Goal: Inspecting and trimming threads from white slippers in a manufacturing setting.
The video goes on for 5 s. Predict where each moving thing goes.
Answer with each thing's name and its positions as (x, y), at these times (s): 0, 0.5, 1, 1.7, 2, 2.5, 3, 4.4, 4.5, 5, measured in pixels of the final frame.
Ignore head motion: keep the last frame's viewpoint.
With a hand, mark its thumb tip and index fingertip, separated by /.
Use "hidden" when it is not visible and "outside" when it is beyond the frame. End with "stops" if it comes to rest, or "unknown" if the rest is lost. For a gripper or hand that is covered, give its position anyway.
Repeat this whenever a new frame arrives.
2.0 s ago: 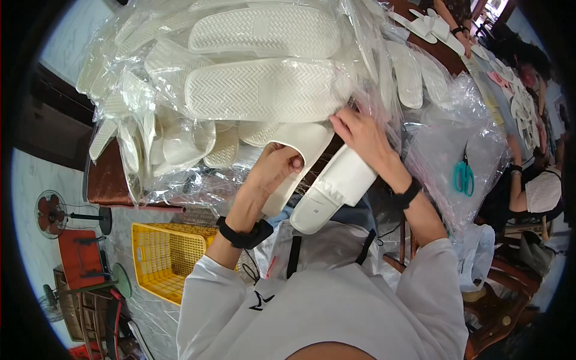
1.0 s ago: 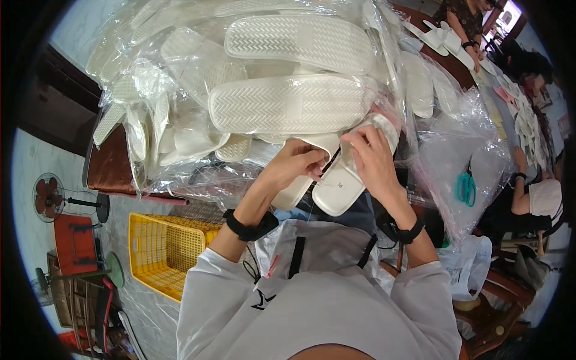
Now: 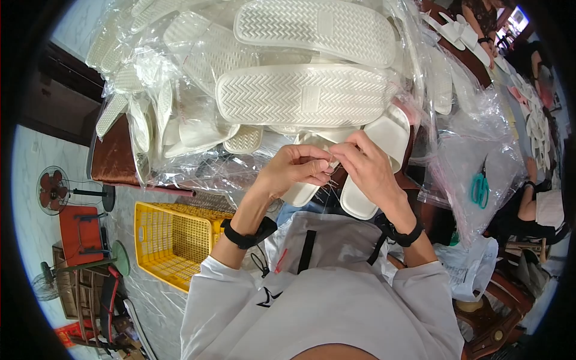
white slide slipper: (310, 169) (311, 164) (311, 164) (311, 164) (311, 164) (311, 164) (311, 164) (375, 229) (403, 248) (537, 174)
white slide slipper: (376, 162) (376, 162) (376, 162) (376, 162) (376, 162) (376, 162) (376, 162) (403, 183) (418, 188) (545, 152)
left hand: (326, 161)/(330, 161) (320, 155)/(322, 153) (321, 153)/(321, 149) (320, 152)/(320, 149) (320, 152)/(320, 148) (326, 156)/(324, 149) (323, 160)/(325, 151) (314, 115)/(331, 96) (317, 117)/(334, 97) (328, 133)/(342, 115)
right hand: (342, 157)/(339, 151) (338, 157)/(342, 155) (338, 156)/(344, 155) (338, 157)/(345, 155) (339, 157)/(343, 155) (337, 156)/(344, 154) (337, 153)/(342, 152) (389, 193)/(388, 196) (410, 210)/(406, 214) (548, 166)/(545, 152)

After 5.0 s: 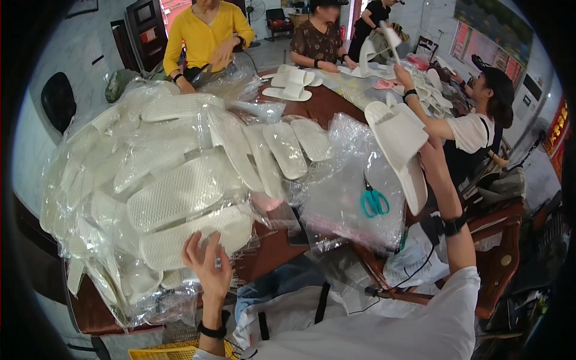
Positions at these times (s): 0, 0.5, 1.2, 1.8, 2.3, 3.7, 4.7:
white slide slipper: (400, 155) (364, 123) (357, 129) stops
white slide slipper: (403, 126) (373, 111) (367, 118) stops
teal-handled scissors: (372, 197) (372, 197) (372, 197) (372, 197) (367, 208) (290, 182) (295, 188)
stack of clear plastic bags: (356, 187) (356, 187) (356, 187) (356, 187) (356, 187) (370, 197) (364, 194)
left hand: (218, 250)/(217, 235) (245, 275)/(252, 258) (312, 266)/(324, 253) (353, 247)/(357, 224) (356, 222)/(349, 207) (286, 168)/(291, 163) (294, 171)/(299, 166)
right hand: (416, 131)/(407, 124) (369, 110)/(371, 114) (386, 180)/(387, 173) (376, 210)/(388, 204) (370, 223)/(380, 219) (408, 204)/(401, 206) (399, 197)/(393, 192)

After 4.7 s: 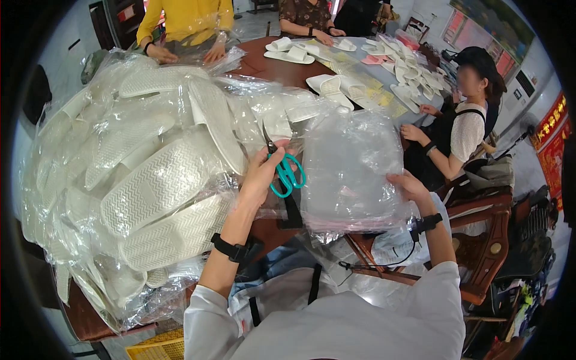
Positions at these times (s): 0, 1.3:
teal-handled scissors: (283, 166) (290, 181)
stack of clear plastic bags: (353, 171) (400, 137)
left hand: (282, 149)/(286, 143) (290, 163)/(294, 158)
right hand: (390, 176)/(384, 171) (440, 141)/(437, 133)

